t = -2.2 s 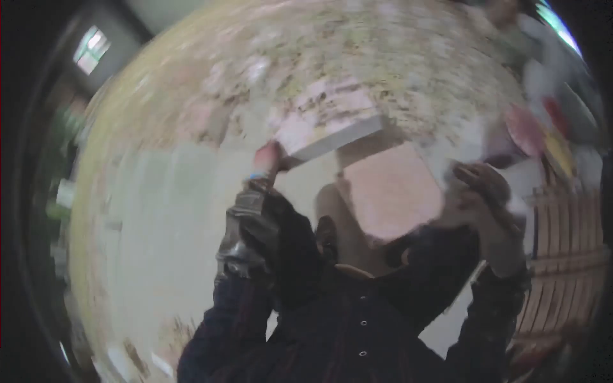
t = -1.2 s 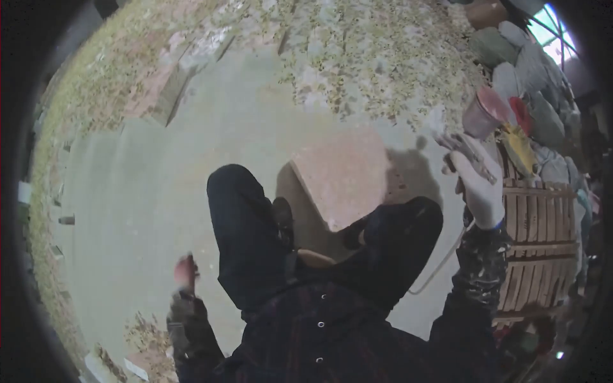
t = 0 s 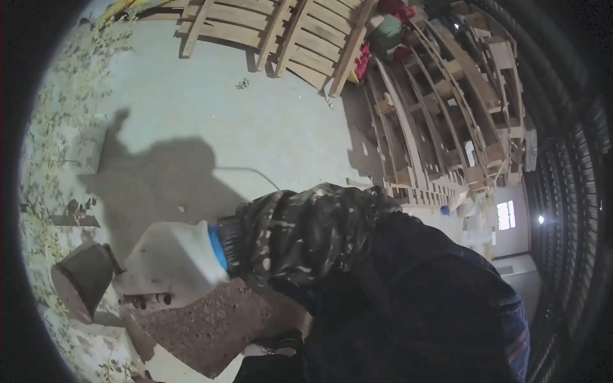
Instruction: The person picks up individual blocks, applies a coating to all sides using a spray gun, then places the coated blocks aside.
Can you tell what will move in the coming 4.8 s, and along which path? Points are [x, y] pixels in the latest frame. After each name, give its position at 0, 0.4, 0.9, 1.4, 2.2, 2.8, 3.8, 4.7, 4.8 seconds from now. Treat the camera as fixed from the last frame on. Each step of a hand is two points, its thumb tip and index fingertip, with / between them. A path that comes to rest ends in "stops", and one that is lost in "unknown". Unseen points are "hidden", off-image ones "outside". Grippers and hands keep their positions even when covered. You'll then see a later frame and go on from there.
spray gun with pink-lidded cup: [113, 285] [136, 330] hidden hidden hidden outside outside hidden hidden
foam block with leafy sprigs: [101, 349] hidden [184, 354] [194, 336] [196, 338] [190, 332] [190, 328] [195, 333] [190, 325]
left hand: [143, 371]/[127, 368] outside [243, 374]/outside [238, 366]/[229, 366] [239, 367]/[234, 374] [237, 367]/[232, 375] [241, 361]/[228, 365] [240, 371]/[230, 377] [236, 366]/[225, 373]
right hand: [143, 306]/[140, 285] [188, 353]/[158, 338] outside outside outside outside outside unknown

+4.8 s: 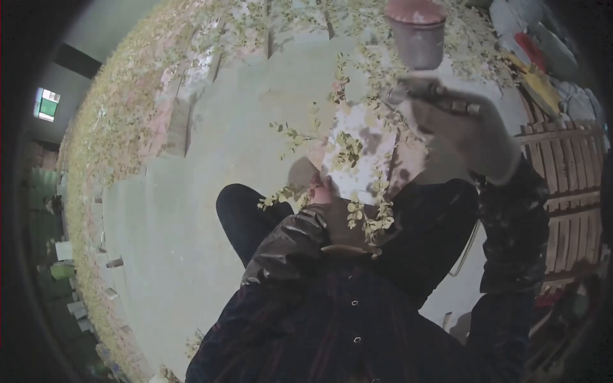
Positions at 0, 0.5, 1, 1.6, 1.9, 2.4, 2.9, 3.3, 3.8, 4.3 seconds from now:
spray gun with pink-lidded cup: [423, 77] [370, 112] [433, 107] [433, 120] [465, 142] [458, 158] [445, 159] [432, 167] [426, 157] [425, 122]
foam block with leafy sprigs: [360, 153] [351, 164] [357, 156] [351, 150] [346, 140] [340, 138] [328, 133] [321, 131] [324, 135] [322, 138]
left hand: [321, 179]/[311, 171] [326, 176]/[315, 169] [323, 178]/[316, 176] [321, 185]/[314, 176] [298, 190]/[311, 175] [312, 181]/[305, 174] [306, 173]/[301, 167] [293, 165]/[293, 159] [291, 170]/[287, 155] [291, 169]/[287, 157]
right hand: [408, 114]/[402, 100] [369, 152]/[359, 131] [422, 152]/[409, 106] [418, 160]/[418, 133] [451, 180]/[446, 140] [446, 196]/[443, 166] [434, 204]/[438, 162] [404, 211]/[406, 177] [418, 198]/[402, 166] [409, 160]/[402, 143]

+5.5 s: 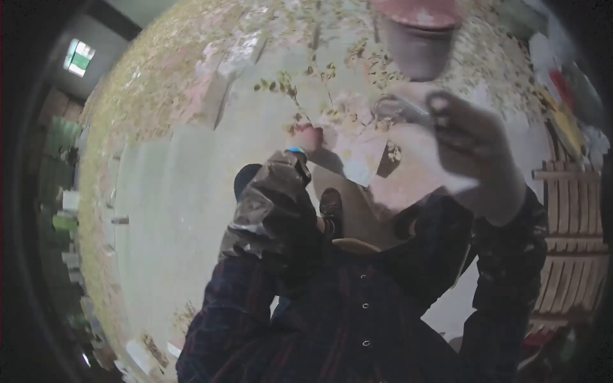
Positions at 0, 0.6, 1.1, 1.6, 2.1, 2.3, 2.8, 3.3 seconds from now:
spray gun with pink-lidded cup: [419, 86] [464, 79] [495, 88] [501, 119] [499, 118] [499, 120] [522, 131] [537, 91]
foam block with leafy sprigs: [351, 142] [190, 291] hidden hidden hidden hidden hidden hidden
foam block with leafy sprigs: [422, 77] [422, 77] [422, 77] [422, 77] [409, 76] [403, 75] [386, 74] [392, 123]
left hand: [311, 140]/[308, 135] [180, 310]/[178, 311] [236, 196]/[236, 201] [375, 98]/[376, 96] [465, 130]/[458, 126] [464, 131]/[456, 137] [336, 75]/[338, 66] [338, 152]/[354, 154]
right hand: [420, 144]/[402, 119] [451, 107]/[442, 91] [481, 103]/[483, 83] [480, 103]/[485, 100] [496, 134]/[492, 129] [492, 139]/[491, 137] [501, 136]/[509, 120] [525, 101]/[524, 82]

